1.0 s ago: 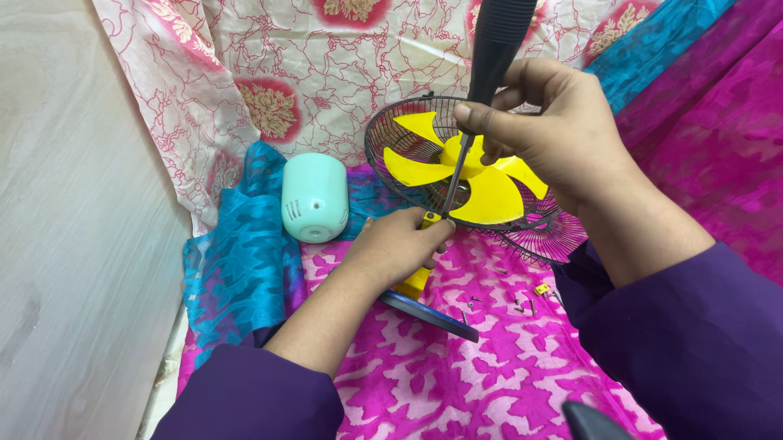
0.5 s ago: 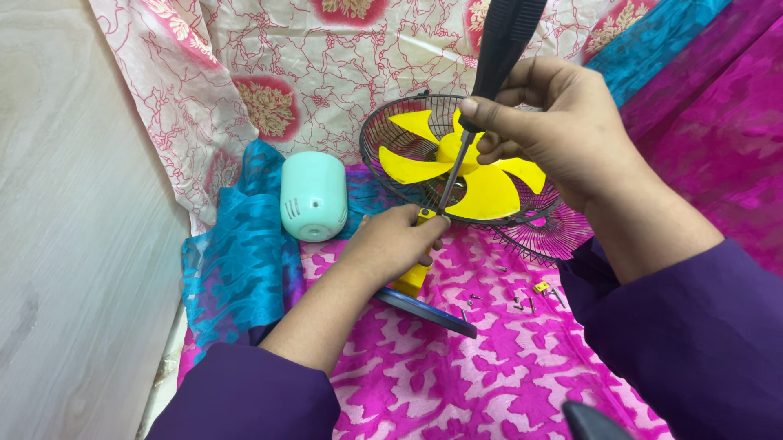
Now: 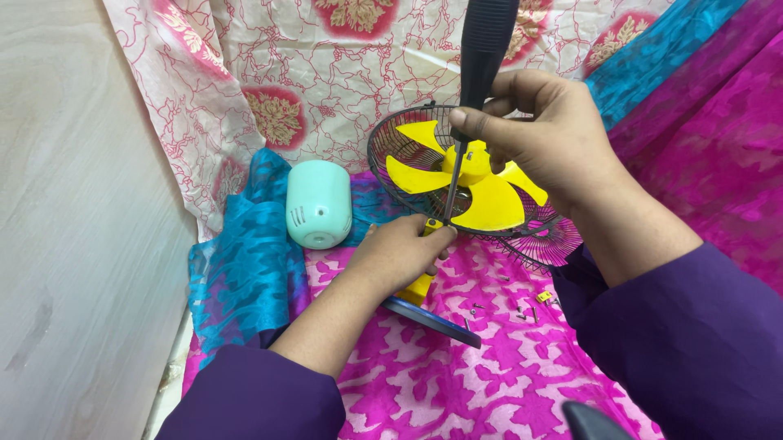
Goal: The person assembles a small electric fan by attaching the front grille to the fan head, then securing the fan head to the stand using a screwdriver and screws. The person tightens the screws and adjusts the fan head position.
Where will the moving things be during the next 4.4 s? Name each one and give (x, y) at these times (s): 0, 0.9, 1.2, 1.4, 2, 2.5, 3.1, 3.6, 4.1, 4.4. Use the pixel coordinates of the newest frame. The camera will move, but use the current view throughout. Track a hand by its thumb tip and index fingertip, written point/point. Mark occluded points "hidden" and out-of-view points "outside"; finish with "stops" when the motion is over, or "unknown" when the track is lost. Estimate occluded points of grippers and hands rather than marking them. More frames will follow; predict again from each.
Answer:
black-handled screwdriver: (471, 104) (486, 92) (485, 97) (478, 100) (635, 146) (562, 281) (486, 300) (497, 283) stops
left hand: (451, 230)/(436, 247) (449, 227)/(434, 245) (451, 228)/(437, 244) (452, 229)/(435, 245) (444, 222)/(433, 242) (442, 224)/(439, 248) (444, 219)/(430, 250) (435, 204)/(376, 201) (411, 202)/(420, 197) (406, 204)/(405, 183)
right hand: (460, 121)/(466, 101) (480, 117)/(474, 101) (465, 125)/(464, 111) (461, 124)/(464, 105) (666, 115)/(639, 135) (549, 266)/(553, 271) (480, 309)/(471, 282) (569, 214)/(513, 227) (518, 172)/(463, 170) (504, 154)/(456, 145)

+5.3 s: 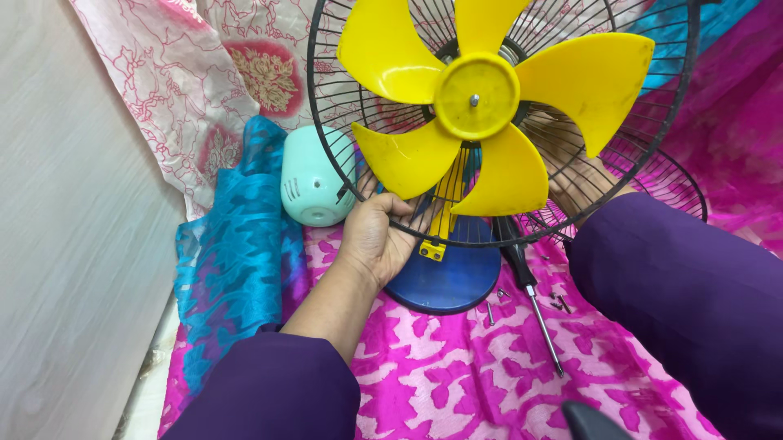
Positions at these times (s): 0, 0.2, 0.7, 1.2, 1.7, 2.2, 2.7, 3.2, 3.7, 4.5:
yellow-bladed table fan with blue base: (471, 128) (471, 141) (457, 179) (457, 186) (474, 187) (478, 185) (469, 182) (477, 192) (459, 134) (457, 129)
left hand: (407, 210)/(396, 158) (410, 225)/(408, 186) (359, 188)/(306, 193) (398, 9)/outside outside outside/(473, 28) (519, 3)/outside (544, 17)/outside outside outside
right hand: (536, 124)/(488, 119) (532, 120)/(486, 116) (533, 124)/(495, 121) (525, 121)/(491, 119) (575, 7)/outside (520, 12)/outside (518, 15)/outside outside/(536, 27) outside (642, 217)/(675, 181)

